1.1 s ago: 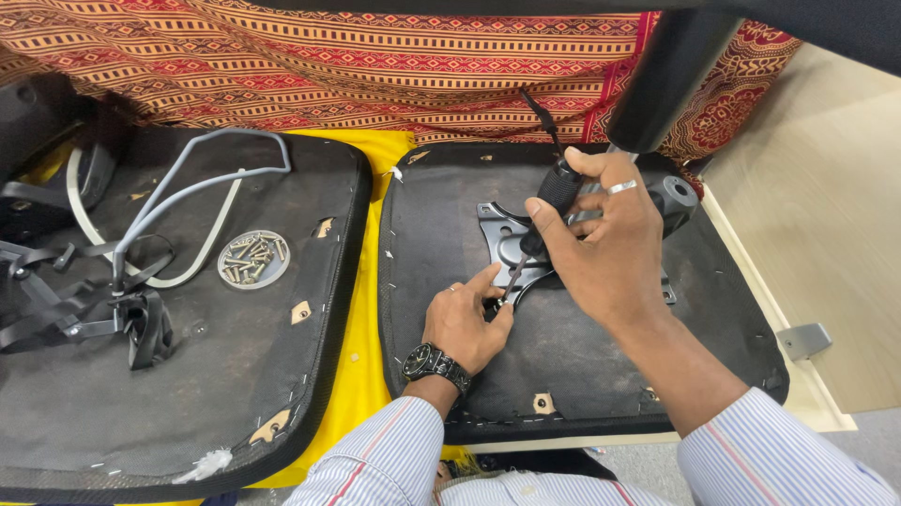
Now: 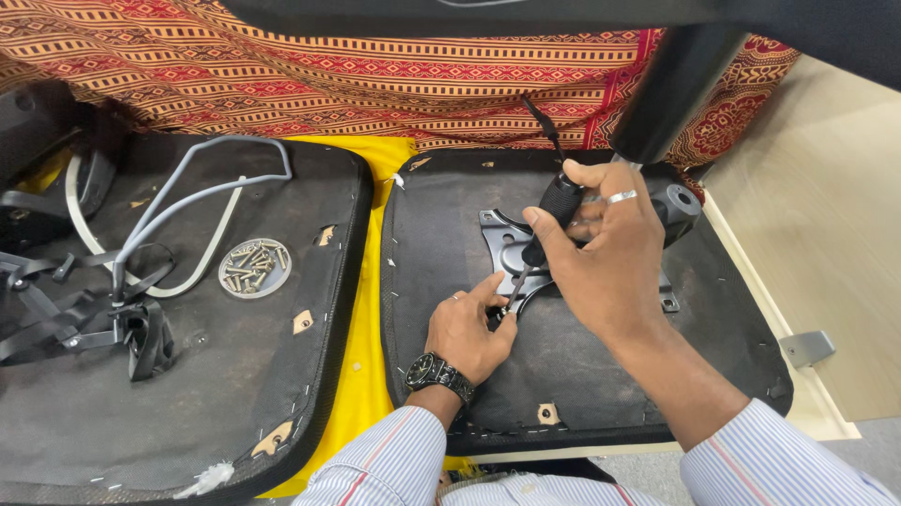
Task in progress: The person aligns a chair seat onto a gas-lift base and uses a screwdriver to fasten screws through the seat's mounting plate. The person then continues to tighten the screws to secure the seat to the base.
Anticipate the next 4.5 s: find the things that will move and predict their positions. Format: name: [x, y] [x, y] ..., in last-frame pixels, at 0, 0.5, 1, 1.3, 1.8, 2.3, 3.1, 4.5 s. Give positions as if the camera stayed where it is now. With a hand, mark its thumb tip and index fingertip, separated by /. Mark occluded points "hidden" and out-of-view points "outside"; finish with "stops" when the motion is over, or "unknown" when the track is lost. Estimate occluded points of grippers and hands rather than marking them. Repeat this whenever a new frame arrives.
black-handled screwdriver: [549, 222] [530, 221] [532, 222] [532, 224] [539, 227] [544, 219] [543, 218] [530, 224]
right hand: [536, 211]/[570, 171] [512, 215]/[545, 165] [518, 215]/[547, 169] [514, 222]/[545, 175] [522, 222]/[557, 181] [533, 211]/[567, 166] [533, 215]/[557, 171] [514, 224]/[542, 172]

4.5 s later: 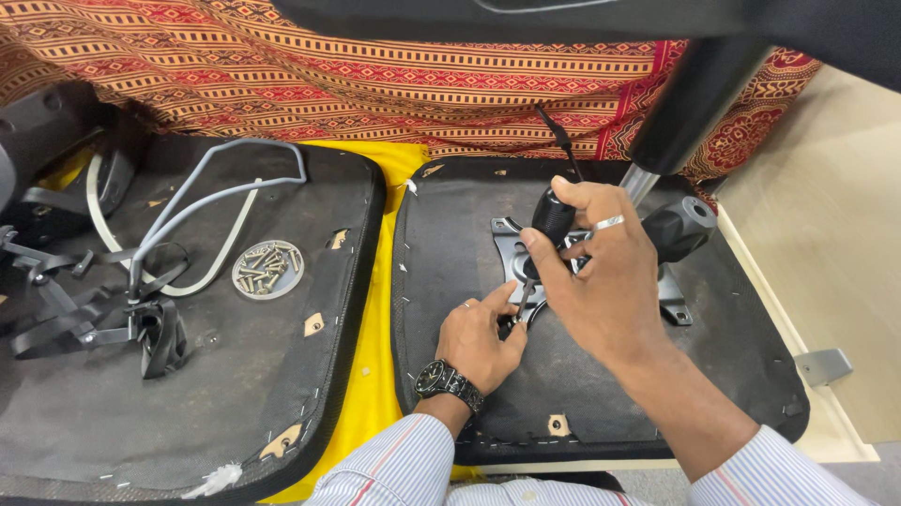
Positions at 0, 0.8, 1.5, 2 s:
black-handled screwdriver: [545, 233] [555, 227] [573, 237] [568, 233]
right hand: [529, 234]/[558, 183] [541, 224]/[567, 173] [558, 234]/[600, 190] [552, 234]/[594, 187]

